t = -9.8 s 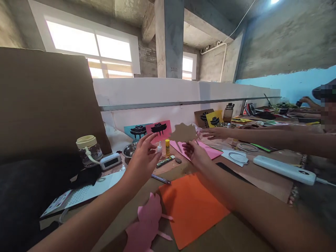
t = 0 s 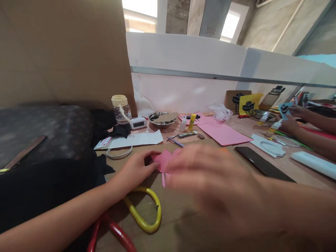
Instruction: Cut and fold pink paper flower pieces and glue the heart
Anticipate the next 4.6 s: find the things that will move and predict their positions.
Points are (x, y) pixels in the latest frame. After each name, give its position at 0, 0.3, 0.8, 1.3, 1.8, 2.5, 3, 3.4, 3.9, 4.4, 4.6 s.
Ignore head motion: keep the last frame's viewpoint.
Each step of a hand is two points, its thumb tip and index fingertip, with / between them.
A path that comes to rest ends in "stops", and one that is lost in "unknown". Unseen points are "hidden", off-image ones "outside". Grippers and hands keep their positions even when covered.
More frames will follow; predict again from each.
large pink paper flower cutout: (164, 162) (174, 158) (169, 154) (138, 119) (137, 142) stops
small pink paper piece: hidden (168, 173) (168, 173) (168, 173) (165, 171) (167, 175) (168, 172) (168, 175) (172, 182) stops
left hand: (160, 162)/(164, 154) (160, 159)/(161, 153) (156, 152)/(156, 144) (124, 116)/(124, 110) (125, 141)/(128, 138) (161, 185)/(166, 181) (159, 186)/(165, 182) (159, 191)/(166, 183) (163, 207)/(171, 186) (164, 204)/(170, 187) (165, 201)/(170, 187)
right hand: (193, 169)/(175, 161) (187, 146)/(184, 137) (184, 149)/(182, 141) (182, 156)/(180, 153) (179, 190)/(173, 186) (180, 185)/(173, 184) (182, 180)/(174, 175) (181, 181)/(169, 172) (171, 177)/(166, 154) (173, 189)/(167, 160) (173, 192)/(165, 162)

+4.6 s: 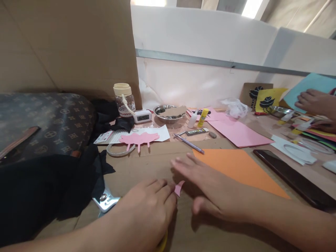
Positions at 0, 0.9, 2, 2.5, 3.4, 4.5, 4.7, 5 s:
small pink paper piece: (179, 188) (179, 187) (178, 187) (178, 174) stops
left hand: (171, 212)/(177, 194) (167, 216)/(181, 190) (170, 207)/(180, 193) (176, 198)/(178, 182) (174, 196)/(176, 173) (174, 194)/(177, 172) stops
right hand: (182, 206)/(172, 165) (180, 177)/(173, 150) (183, 165)/(174, 145) (194, 203)/(188, 198) (193, 207)/(185, 194) (193, 195)/(184, 185) (192, 190)/(185, 183) (193, 188)/(188, 177)

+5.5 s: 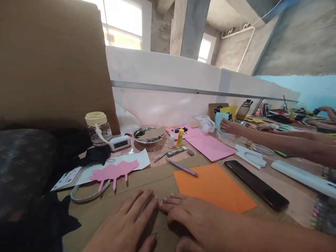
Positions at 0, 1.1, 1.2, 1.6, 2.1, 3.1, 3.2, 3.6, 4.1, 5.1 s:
black fabric scrap: (97, 154) (97, 154) (97, 154) (97, 154) (92, 157) (94, 137) (110, 145) (125, 160) (125, 142) (115, 194)
left hand: (149, 237)/(159, 206) (157, 229)/(158, 209) (157, 230)/(157, 209) (148, 226)/(148, 214) (70, 163)/(79, 160) (75, 130)/(83, 111) (88, 136)/(97, 114) (106, 159)/(118, 131) (76, 156)/(104, 138) (91, 181)/(117, 142)
right hand: outside/(167, 231) outside/(166, 226) outside/(164, 220) (174, 246)/(161, 215) (169, 238)/(157, 221) (167, 226)/(157, 222) (167, 218)/(158, 210) (100, 216)/(127, 133) (142, 144)/(135, 137) (114, 186)/(99, 186)

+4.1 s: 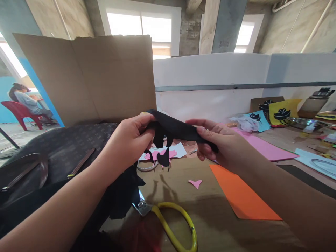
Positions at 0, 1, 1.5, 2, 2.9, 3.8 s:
black fabric scrap: (173, 130) (170, 163) (190, 145) (192, 147) hidden (174, 142)
left hand: (156, 132)/(167, 123) (167, 145)/(178, 125) (145, 151)/(160, 145) (165, 170)/(153, 184) unknown
right hand: (195, 127)/(186, 123) (183, 147)/(168, 150) (192, 136)/(185, 131) (197, 135)/(187, 132) (197, 177)/(190, 132) (199, 129)/(193, 129)

